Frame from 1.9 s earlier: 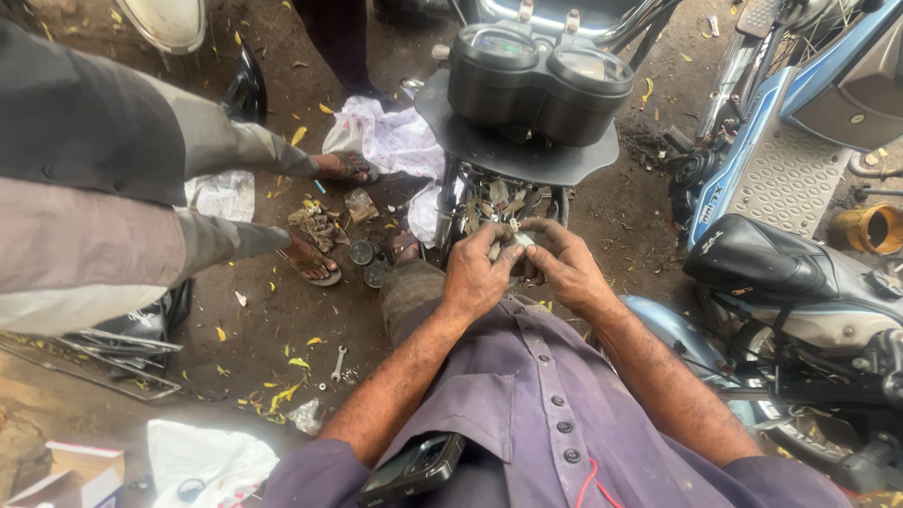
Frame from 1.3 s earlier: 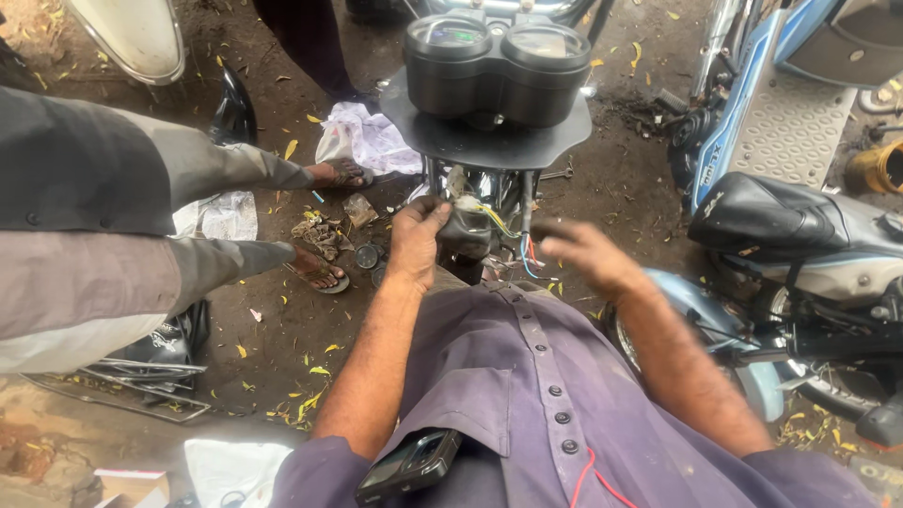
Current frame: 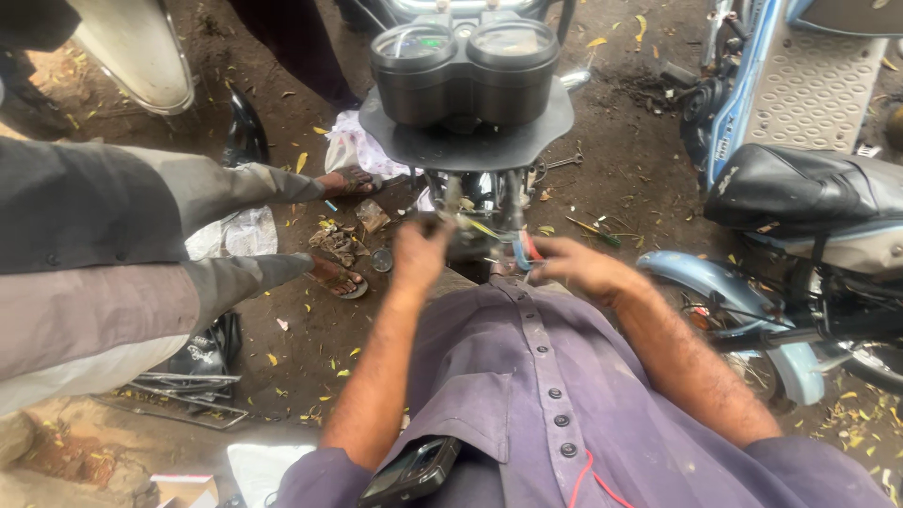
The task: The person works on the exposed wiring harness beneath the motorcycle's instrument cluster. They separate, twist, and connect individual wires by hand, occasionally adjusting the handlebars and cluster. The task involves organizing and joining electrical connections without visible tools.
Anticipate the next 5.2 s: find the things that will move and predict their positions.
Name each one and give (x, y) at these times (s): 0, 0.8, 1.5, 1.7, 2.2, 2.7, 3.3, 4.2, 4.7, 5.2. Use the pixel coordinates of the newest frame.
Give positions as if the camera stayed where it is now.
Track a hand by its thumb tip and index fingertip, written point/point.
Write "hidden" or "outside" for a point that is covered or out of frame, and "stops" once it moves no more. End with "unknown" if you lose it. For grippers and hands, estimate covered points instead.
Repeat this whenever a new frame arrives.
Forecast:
multicoloured wiring harness: (487, 229) (488, 243) (491, 248) (492, 245) (492, 236) (501, 234) (500, 235) (495, 227) (487, 223) (486, 231)
left hand: (454, 220)/(451, 222) (475, 276)/(468, 264) (489, 283)/(483, 256) (492, 283)/(485, 257) (489, 274)/(487, 253) (497, 260)/(499, 241) (499, 257)/(494, 247) (498, 255)/(497, 235) (481, 257)/(484, 230) (500, 264)/(496, 232)
right hand: (529, 275)/(509, 248) (540, 248)/(527, 236) (520, 290)/(506, 251) (529, 279)/(517, 264) (526, 251)/(531, 232) (523, 289)/(520, 272) (520, 261)/(527, 261) (520, 254)/(519, 244) (533, 234)/(529, 219) (522, 224)/(518, 217)

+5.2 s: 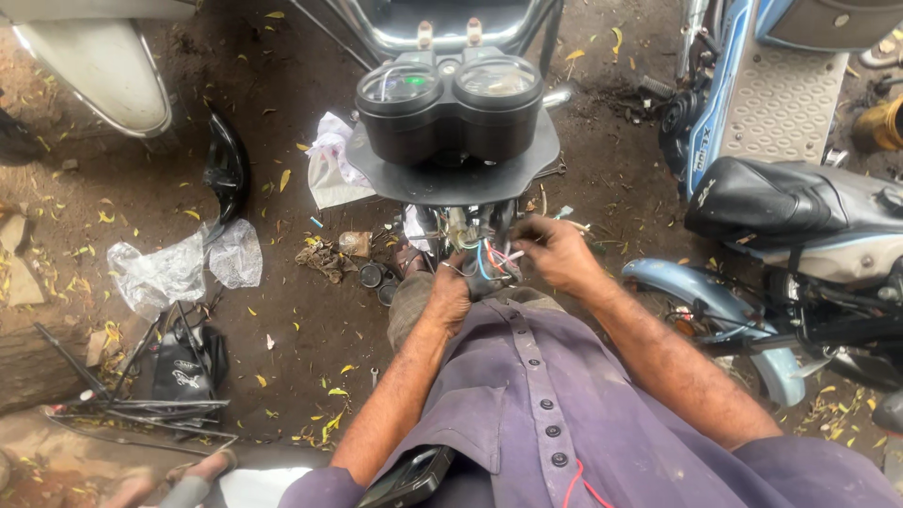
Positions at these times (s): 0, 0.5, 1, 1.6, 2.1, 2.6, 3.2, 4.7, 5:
left hand: (498, 282)/(492, 248) (504, 266)/(497, 244) (491, 291)/(483, 264) (454, 308)/(451, 279) (481, 305)/(482, 300) (480, 302)/(478, 290) (478, 281)/(477, 269) (470, 252)/(481, 244) (487, 239)/(491, 226)
right hand: (519, 242)/(515, 234) (525, 248)/(515, 253) (545, 194)/(528, 200) (499, 300)/(480, 261) (513, 270)/(493, 257) (516, 260)/(511, 255) (543, 312)/(535, 285) (522, 271)/(503, 235) (518, 237)/(510, 221)

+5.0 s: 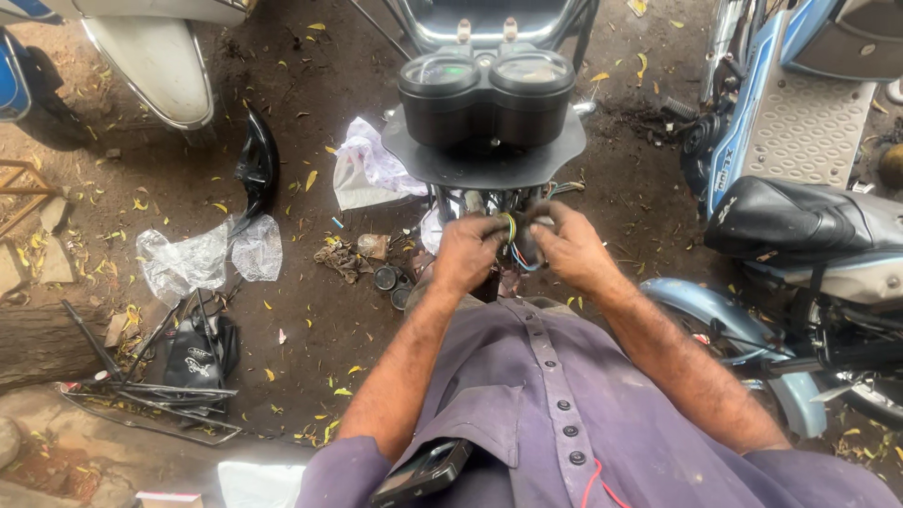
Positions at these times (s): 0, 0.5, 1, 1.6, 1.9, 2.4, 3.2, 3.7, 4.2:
multicoloured wiring harness: (512, 236) (506, 235) (498, 229) (486, 235) (484, 237) (484, 243) (487, 235) (484, 232) (477, 235)
left hand: (502, 231)/(507, 219) (502, 227)/(503, 205) (499, 259)/(505, 239) (488, 274)/(495, 256) (497, 274)/(500, 268) (501, 281)/(502, 275) (529, 283)/(512, 287) (514, 269)/(505, 277) (513, 272)/(519, 266)
right hand: (533, 228)/(525, 215) (516, 229)/(513, 224) (516, 258)/(513, 253) (515, 272)/(507, 272) (519, 291)/(509, 287) (516, 289)/(514, 285) (518, 290)/(515, 295) (517, 281)/(515, 283) (542, 279)/(536, 274)

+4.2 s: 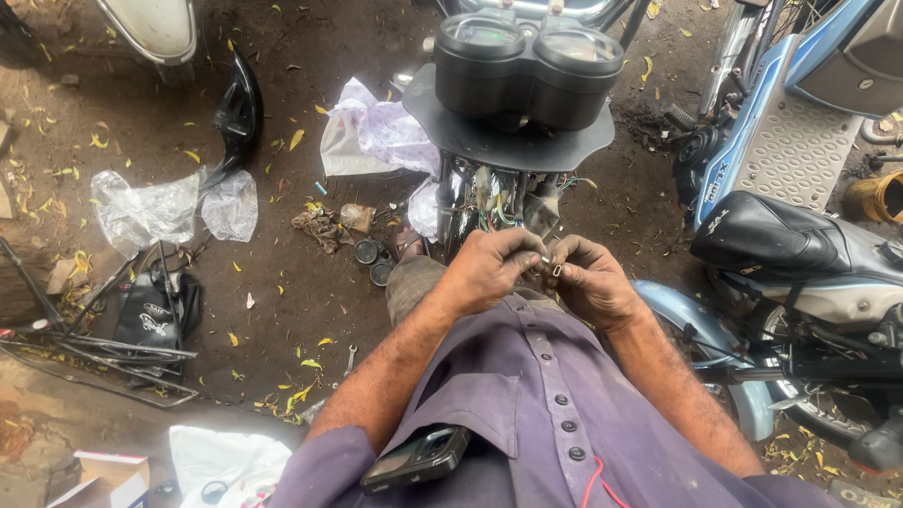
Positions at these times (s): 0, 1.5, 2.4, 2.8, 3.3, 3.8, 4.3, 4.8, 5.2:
multicoloured wiring harness: (505, 214) (509, 214) (524, 230) (541, 232) (534, 231) (532, 227) (535, 226) (526, 228) (523, 230)
left hand: (536, 257)/(543, 252) (529, 253)/(527, 252) (485, 233)/(492, 220) (479, 253)/(494, 244) (470, 262)/(501, 258) (475, 260)/(484, 245) (482, 278)/(496, 268) (504, 280)/(513, 268) (513, 289)/(524, 275)
right hand: (567, 268)/(560, 262) (548, 259)/(545, 250) (609, 202)/(601, 188) (637, 203)/(631, 192) (633, 203)/(629, 192) (628, 219)/(625, 191) (633, 206)/(632, 183) (587, 232)/(581, 212) (555, 258)/(560, 226)

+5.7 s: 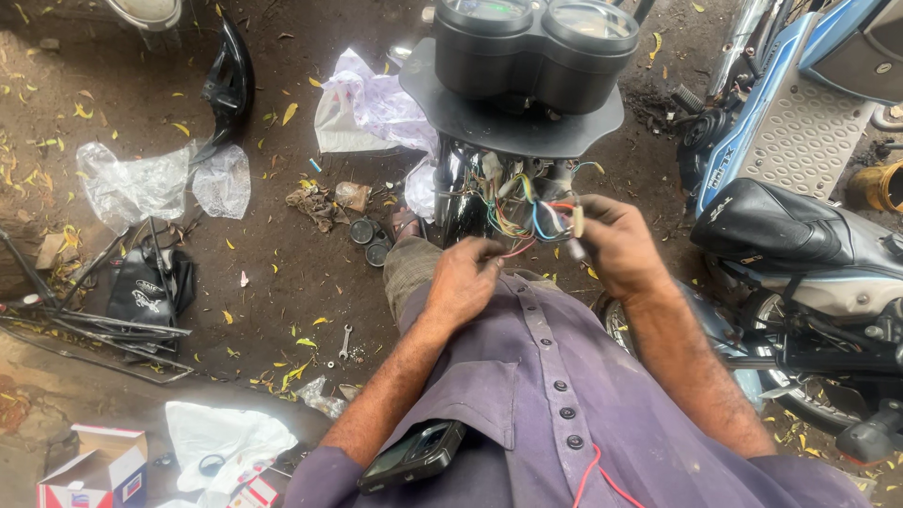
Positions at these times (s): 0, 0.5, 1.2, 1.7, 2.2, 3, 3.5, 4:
multicoloured wiring harness: (523, 219) (525, 218) (544, 211) (586, 217) (546, 221) (535, 223) (529, 221) (537, 229)
left hand: (501, 262)/(505, 249) (495, 259)/(495, 242) (494, 201)/(505, 188) (573, 239)/(573, 232) (482, 259)/(482, 241) (476, 272)/(473, 259) (456, 263)/(461, 251) (457, 253)/(468, 252)
right hand: (567, 218)/(557, 205) (581, 234)/(577, 220) (665, 207)/(668, 198) (713, 195)/(720, 185) (696, 203)/(697, 196) (552, 291)/(542, 272) (522, 263)/(517, 251) (529, 275)/(536, 265)

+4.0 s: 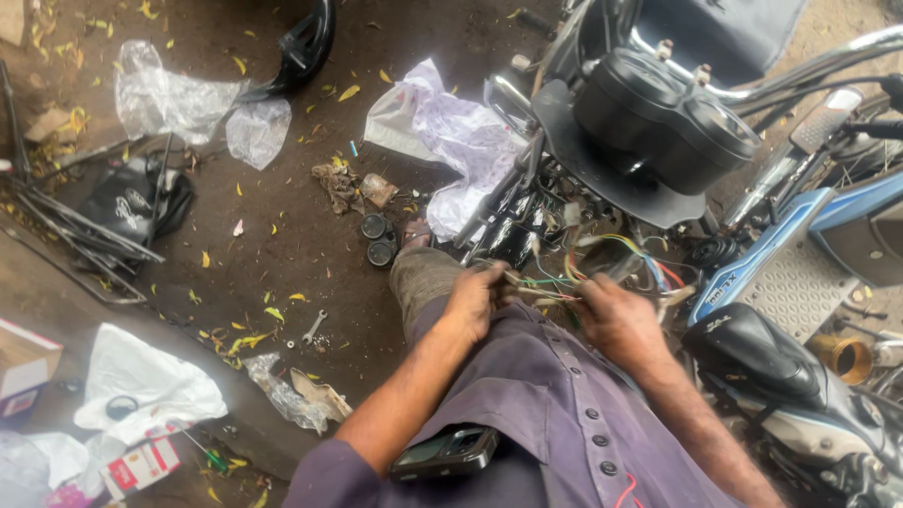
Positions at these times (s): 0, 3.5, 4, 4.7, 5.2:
multicoloured wiring harness: (587, 268) hidden hidden (585, 220) (594, 219)
left hand: (498, 265)/(508, 268) (567, 173)/(564, 174) (572, 214)/(576, 205) (556, 213)/(564, 210) (576, 226)/(573, 207)
right hand: (571, 306)/(581, 299) (513, 228)/(508, 226) (475, 249)/(470, 243) (608, 252)/(595, 244) (613, 255)/(605, 249)

